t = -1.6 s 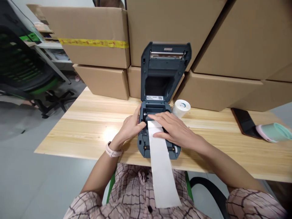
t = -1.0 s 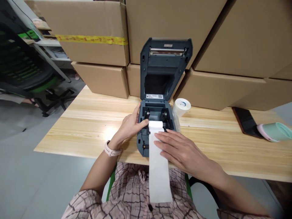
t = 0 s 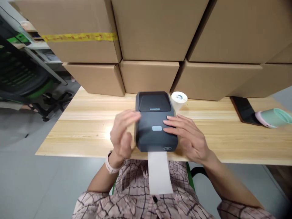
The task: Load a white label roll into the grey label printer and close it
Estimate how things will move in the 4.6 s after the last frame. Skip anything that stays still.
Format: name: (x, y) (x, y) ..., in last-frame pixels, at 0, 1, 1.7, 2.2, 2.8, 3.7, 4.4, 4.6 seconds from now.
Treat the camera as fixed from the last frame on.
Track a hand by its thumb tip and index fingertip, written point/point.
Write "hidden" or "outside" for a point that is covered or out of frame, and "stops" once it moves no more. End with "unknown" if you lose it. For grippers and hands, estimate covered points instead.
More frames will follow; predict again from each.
grey label printer with hinged lid: (155, 120) (156, 124) (155, 121) (160, 116) (153, 97) stops
small narrow white paper roll: (153, 122) (153, 122) (153, 122) (153, 122) (153, 122) (159, 119) (196, 110) (194, 113)
left hand: (126, 127)/(138, 114) (144, 160)/(145, 174) (131, 150)/(130, 138) (129, 130)/(123, 104) (149, 116)/(136, 94) (142, 119)/(137, 94) stops
right hand: (182, 140)/(164, 130) (175, 138)/(163, 133) (158, 142)/(156, 132) (182, 134)/(190, 91) (168, 44)/(169, 26) (164, 124)/(150, 116) (192, 112)/(188, 96) (183, 108)/(178, 90)

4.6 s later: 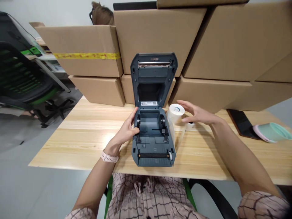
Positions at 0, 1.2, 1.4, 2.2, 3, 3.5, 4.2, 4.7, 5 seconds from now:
grey label printer with hinged lid: (152, 110) (150, 110) (149, 110) (150, 109) (156, 120) (152, 132) stops
large wide white label roll: (176, 114) (149, 123) (150, 124) stops
left hand: (140, 130)/(139, 106) (140, 131)/(139, 107) (140, 131)/(141, 107) (154, 150)/(160, 133) (147, 189)/(157, 183) (144, 147)/(131, 125) (129, 167)/(134, 176) (148, 169)/(147, 187) (132, 162)/(133, 170)
right hand: (181, 121)/(176, 103) (150, 144)/(142, 131) (157, 168)/(146, 154) (155, 175)/(151, 161) (183, 133)/(176, 96) (174, 170)/(162, 150) (169, 168)/(160, 141) (154, 163)/(153, 145) (152, 159)/(153, 145)

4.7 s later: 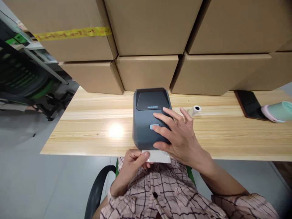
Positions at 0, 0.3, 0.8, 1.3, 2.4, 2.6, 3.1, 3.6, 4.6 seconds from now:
grey label printer with hinged lid: (152, 118) (152, 118) (153, 119) (153, 119) (152, 95) stops
small narrow white paper roll: (196, 110) (196, 110) (196, 110) (196, 110) (196, 110) (196, 110) (196, 110) (196, 110) (150, 114)
large wide white label roll: (150, 112) (150, 112) (150, 112) (150, 112) (150, 112) (148, 110) (169, 98) (176, 97) (177, 96)
left hand: (149, 152)/(149, 168) (133, 147)/(135, 154) (136, 145)/(131, 127) (134, 150)/(129, 127) (142, 117)/(136, 93) (141, 118)/(136, 94) (139, 118)/(139, 92) (140, 117)/(141, 93) (141, 117)/(140, 94)
right hand: (154, 146)/(153, 130) (152, 143)/(153, 130) (173, 143)/(174, 124) (177, 145)/(175, 123) (146, 87)/(144, 55) (147, 118)/(134, 97) (170, 110)/(152, 74) (174, 101)/(171, 81) (145, 121)/(138, 110)

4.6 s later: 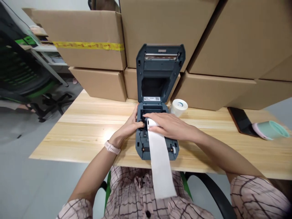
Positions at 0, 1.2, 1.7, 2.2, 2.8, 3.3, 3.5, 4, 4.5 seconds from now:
grey label printer with hinged lid: (155, 105) (155, 105) (155, 104) (156, 119) (158, 127) stops
left hand: (145, 125)/(145, 103) (149, 122)/(147, 104) (138, 107)/(144, 103) (129, 103)/(136, 99) (153, 158)/(160, 143) (142, 170)/(143, 178) (162, 173)/(159, 189) (139, 163)/(142, 168) (145, 154)/(133, 135)
right hand: (149, 129)/(142, 118) (154, 155)/(149, 148) (188, 105)/(192, 81) (200, 137)/(172, 111) (177, 158)/(163, 141) (177, 159)/(163, 142) (178, 159)/(162, 143) (171, 157)/(164, 142) (174, 157)/(178, 133)

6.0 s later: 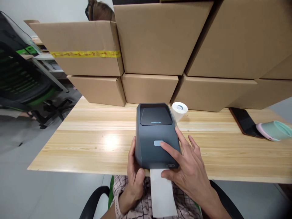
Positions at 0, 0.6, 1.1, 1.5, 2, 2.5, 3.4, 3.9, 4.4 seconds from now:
grey label printer with hinged lid: (156, 135) (157, 135) (158, 116) (155, 110) (155, 110) (155, 110) (154, 110) stops
small narrow white paper roll: (154, 133) (154, 133) (154, 133) (154, 133) (152, 132) (157, 136) (200, 123) (192, 124) (192, 124)
large wide white label roll: (179, 111) (179, 111) (179, 111) (179, 111) (179, 111) (179, 111) (179, 111) (179, 112) (184, 103)
left hand: (139, 168)/(133, 142) (141, 165)/(134, 142) (132, 120)/(131, 103) (149, 129)/(138, 107) (142, 131)/(138, 107) (141, 131)/(140, 108) (143, 130)/(141, 109) (142, 131)/(138, 107) (142, 132)/(139, 107)
right hand: (159, 175)/(160, 144) (165, 170)/(166, 142) (185, 108)/(185, 71) (169, 70)/(173, 48) (152, 129)/(150, 131) (163, 137)/(149, 126) (195, 129)/(189, 124) (182, 119)/(176, 104) (184, 108)/(169, 100)

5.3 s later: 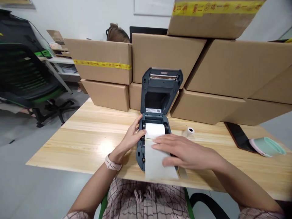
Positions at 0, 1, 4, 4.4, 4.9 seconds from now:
grey label printer with hinged lid: (156, 117) (162, 124) (166, 125) (158, 117) (156, 115)
left hand: (147, 130)/(144, 114) (126, 122)/(127, 108) unknown
right hand: (161, 162)/(149, 146) (200, 126)/(179, 114) (178, 156)/(195, 115) (170, 85)/(180, 65) (152, 134)/(146, 115)

